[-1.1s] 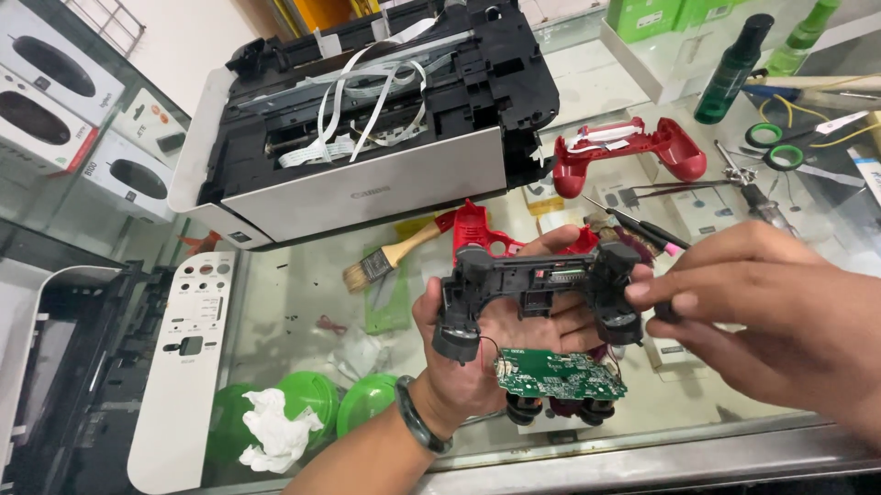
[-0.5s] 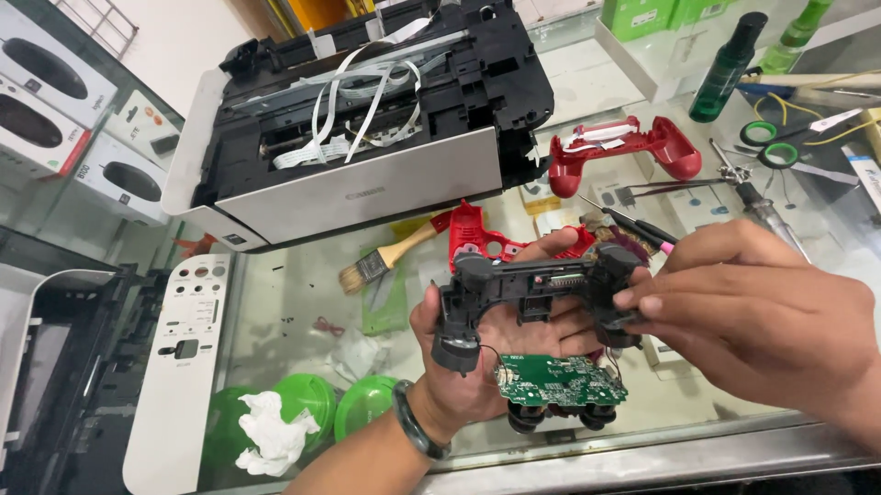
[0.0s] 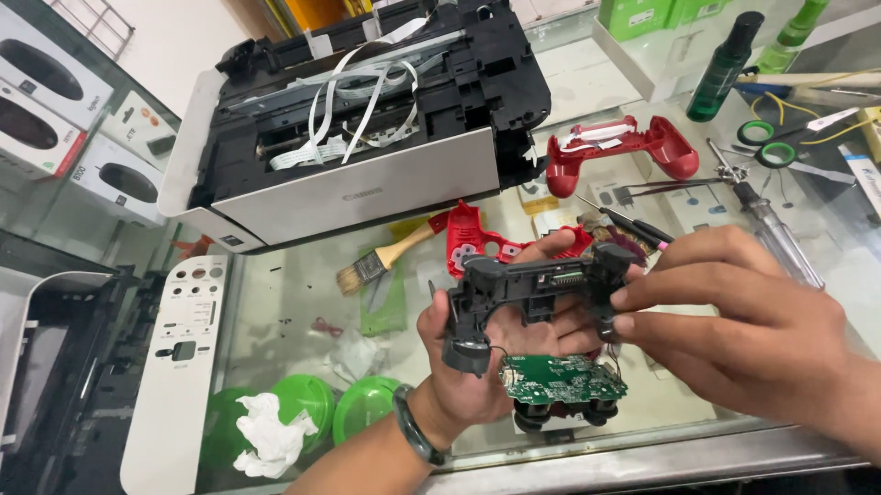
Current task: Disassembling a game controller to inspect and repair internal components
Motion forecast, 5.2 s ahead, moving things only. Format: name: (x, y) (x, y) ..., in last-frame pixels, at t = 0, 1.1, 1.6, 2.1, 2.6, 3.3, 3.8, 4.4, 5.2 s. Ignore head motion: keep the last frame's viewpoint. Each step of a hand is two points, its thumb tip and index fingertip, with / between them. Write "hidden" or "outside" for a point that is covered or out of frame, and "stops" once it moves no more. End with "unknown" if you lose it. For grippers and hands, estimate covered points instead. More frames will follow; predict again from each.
black controller inner frame with wired green circuit board: (537, 293) (559, 329) (571, 307) (581, 282) (621, 287) (607, 299) (616, 303) (486, 280) (554, 302)
small black controller part: hidden hidden hidden (641, 239) (667, 214) (648, 226) (637, 229) (622, 232) hidden
left hand: (440, 293)/(574, 235) (548, 416)/(518, 234) (638, 420)/(521, 270) (609, 366)/(519, 262) (554, 306)/(530, 259) (579, 325)/(516, 252) (595, 335)/(598, 267) (520, 289)/(476, 244) (581, 355)/(554, 274)
right hand: (641, 338)/(622, 322) (614, 354)/(600, 345) (638, 312)/(628, 301) (657, 242)/(644, 238) (681, 212)/(670, 210) (665, 223)/(649, 222) (643, 229)/(636, 233) (643, 241)/(640, 234) (619, 304)/(612, 297)

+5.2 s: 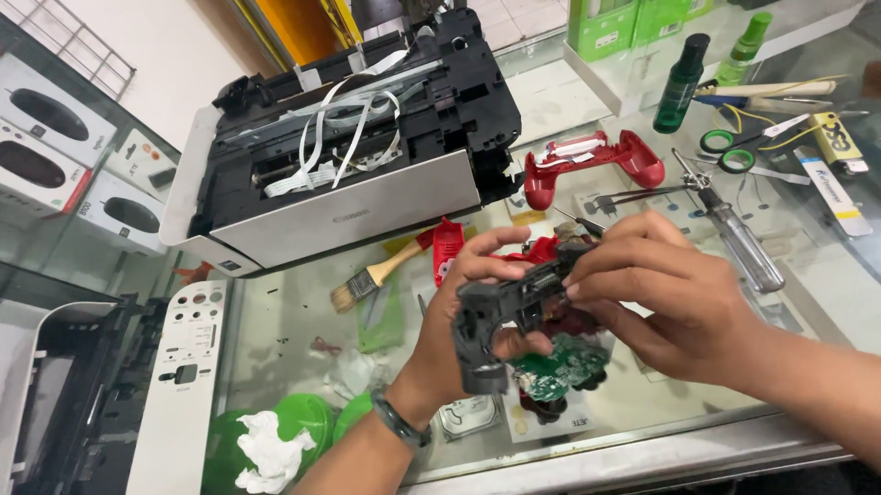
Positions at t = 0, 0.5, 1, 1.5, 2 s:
black controller inner frame with wired green circuit board: (523, 302) (530, 307) (531, 310) (543, 328) (546, 339)
left hand: (550, 350)/(520, 276) (550, 345)/(519, 287) (551, 347)/(518, 293) (563, 359)/(532, 314) (556, 358)/(535, 332)
right hand: (582, 301)/(575, 295) (593, 294)/(584, 291) (613, 300)/(588, 313) (603, 299)/(584, 313) (586, 317)/(601, 336)

